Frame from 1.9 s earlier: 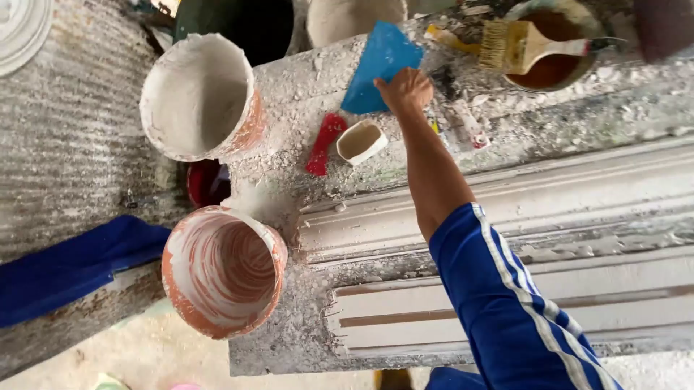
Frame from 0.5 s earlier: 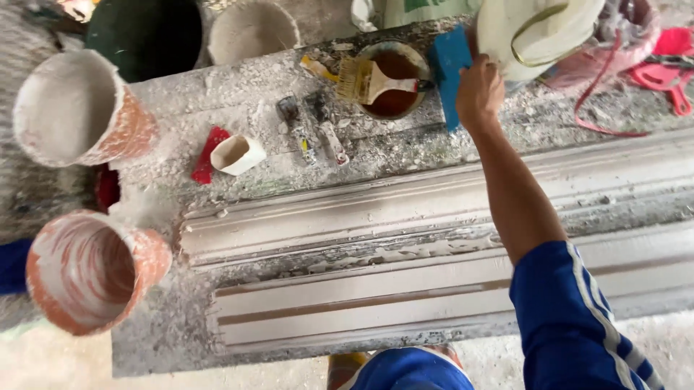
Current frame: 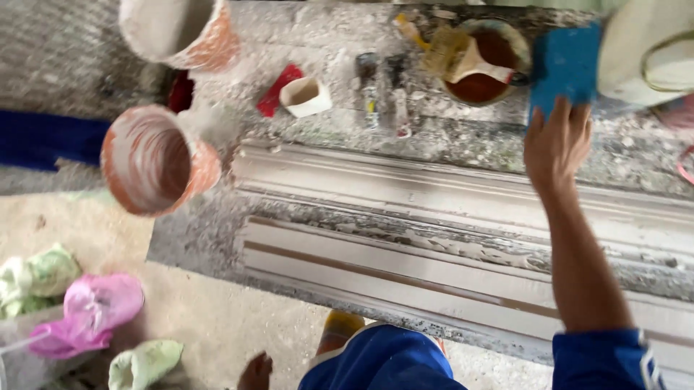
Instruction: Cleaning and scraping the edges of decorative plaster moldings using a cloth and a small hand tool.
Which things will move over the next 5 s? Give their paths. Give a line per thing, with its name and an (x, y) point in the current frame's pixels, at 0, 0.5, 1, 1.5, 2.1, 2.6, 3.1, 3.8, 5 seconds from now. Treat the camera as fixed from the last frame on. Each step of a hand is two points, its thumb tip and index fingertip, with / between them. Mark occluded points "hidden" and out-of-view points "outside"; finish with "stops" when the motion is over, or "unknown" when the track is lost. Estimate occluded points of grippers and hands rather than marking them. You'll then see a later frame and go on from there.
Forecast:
blue plastic scraper: (566, 69) (548, 89) stops
orange bucket with plaster-streaked interior: (158, 160) (158, 160) (149, 167) (249, 11) (303, 3) (290, 30) stops
small putty knife with red-tipped handle: (399, 97) (399, 97) (399, 97) (399, 97) (399, 97) (394, 96) (335, 174) (309, 217) (277, 209)
left hand: (264, 352)/(262, 350) (148, 229)/(169, 232) (125, 218)/(131, 207) (195, 57)/(204, 39) (294, 43)/(297, 47) (252, 162)/(239, 156) (218, 267)/(218, 267) (246, 184)/(255, 159) (215, 169)/(214, 172)
right hand: (537, 113)/(554, 106) (418, 246)/(425, 237) (377, 306)/(387, 298) (402, 329)/(410, 323) (439, 296)/(444, 292) (396, 122)/(403, 122) (345, 192)/(337, 202) (314, 222)/(321, 222) (282, 210)/(271, 194)

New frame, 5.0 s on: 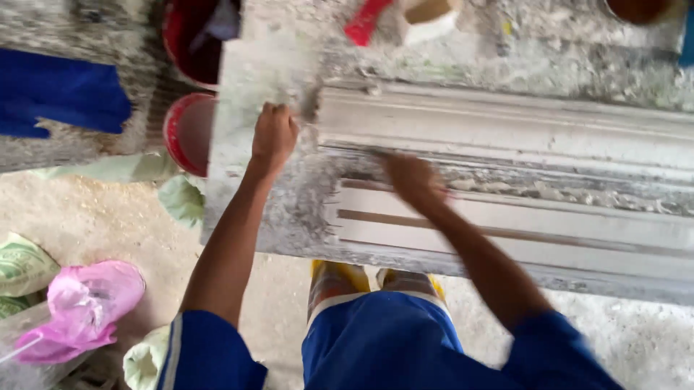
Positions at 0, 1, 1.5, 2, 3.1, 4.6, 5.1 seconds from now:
small putty knife with red-tipped handle: (393, 164) (388, 151) (421, 148) (372, 180) (465, 177) outside outside
left hand: (287, 118)/(286, 121) (219, 183)/(222, 172) (279, 176)/(276, 158) (337, 118)/(346, 98) (351, 126)/(358, 95) (630, 138)/(595, 89) outside
right hand: (392, 164)/(372, 145) (392, 148)/(414, 153) (419, 146)/(434, 149) (373, 166)/(375, 153) (491, 158)/(484, 161) outside outside

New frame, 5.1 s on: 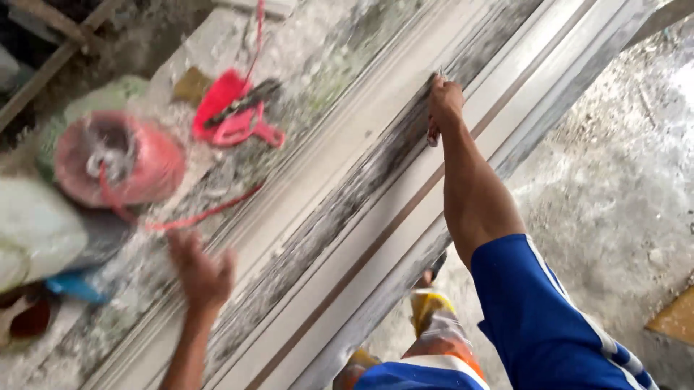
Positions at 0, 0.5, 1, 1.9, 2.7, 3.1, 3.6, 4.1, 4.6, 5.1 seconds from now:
small putty knife with red-tipped handle: (435, 108) (492, 38) (520, 19) (496, 21) (484, 40) (520, 19) (507, 29) (500, 35) (495, 19) (511, 28)
left hand: (231, 256)/(193, 236) (400, 82)/(370, 60) (400, 77)/(367, 60) (397, 74)/(366, 55) (398, 77)/(366, 58) (402, 74)/(367, 58) (450, 29)/(424, 5) stops
right hand: (435, 75)/(433, 94) (502, 4)/(493, 23) outside/(516, 13) outside/(491, 13) outside/(489, 15) outside/(516, 7) outside/(502, 7) outside/(498, 12) outside (533, 1)/(516, 13)

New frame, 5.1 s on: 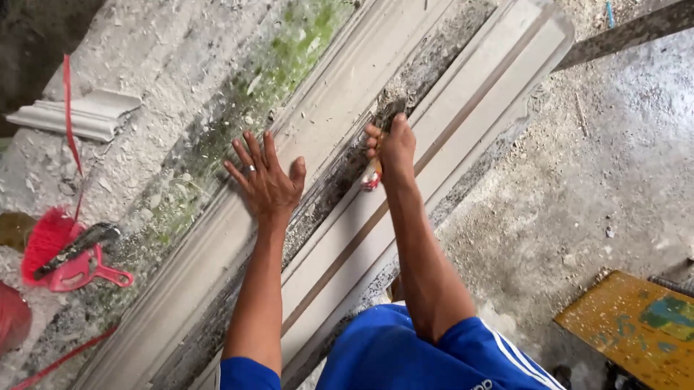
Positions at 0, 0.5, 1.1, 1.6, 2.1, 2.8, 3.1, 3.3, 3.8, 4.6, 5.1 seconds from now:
small putty knife with red-tipped handle: (383, 144) (351, 150) (376, 146) (384, 117) (398, 106) (437, 57) (422, 72) (457, 27) outside (407, 79) (464, 10)
right hand: (402, 119)/(389, 124) (376, 128)/(361, 129) (398, 105)/(383, 115) (378, 89)/(380, 95) (403, 74)/(392, 87) (443, 12)/(434, 33) (432, 25)/(424, 47) outside/(455, 12) outside (421, 74)/(412, 72) (468, 9)/outside

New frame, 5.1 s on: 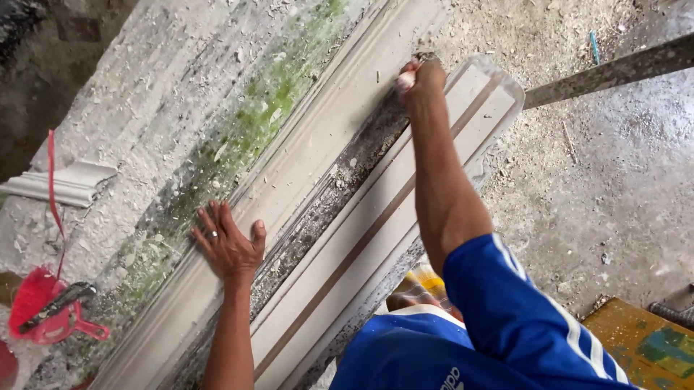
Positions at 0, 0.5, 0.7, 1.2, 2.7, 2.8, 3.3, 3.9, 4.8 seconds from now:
small putty knife with red-tipped handle: (414, 71) (479, 34) (433, 84) (516, 13) (534, 98) (592, 68) (339, 189) (337, 181) (499, 15)
right hand: (418, 71)/(416, 59) (482, 24)/(476, 19) (429, 84)/(425, 84) (488, 30)/(508, 23) (533, 96)/(531, 84) (578, 75)/(580, 50) (337, 175)/(348, 156) (334, 159)/(343, 157) (489, 13)/(484, 5)

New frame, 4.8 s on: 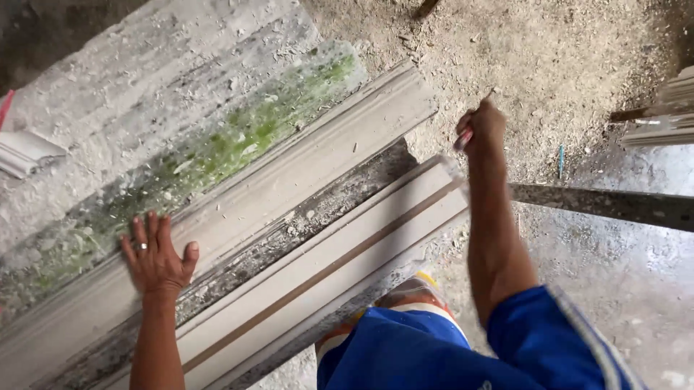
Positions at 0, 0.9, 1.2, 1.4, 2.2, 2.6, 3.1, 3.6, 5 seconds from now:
small putty knife with red-tipped handle: (475, 121) (435, 132) (416, 137) (422, 145) (502, 154) (466, 120) (457, 113) (467, 114) (430, 79)
left hand: (193, 241)/(165, 214) (194, 240)/(167, 213) (193, 240)/(166, 212) (194, 242)/(168, 214) (240, 191)/(194, 165) (413, 80)/(398, 49) (418, 69)/(399, 52) (416, 74)/(403, 55) (417, 71)/(406, 56)
right hand: (467, 116)/(465, 108) (436, 124)/(429, 122) (419, 128)/(419, 127) (421, 145)/(405, 148) (493, 125)/(493, 113) (468, 117)/(454, 118) (464, 111)/(445, 118) (473, 101)/(453, 110) (440, 75)/(424, 94)

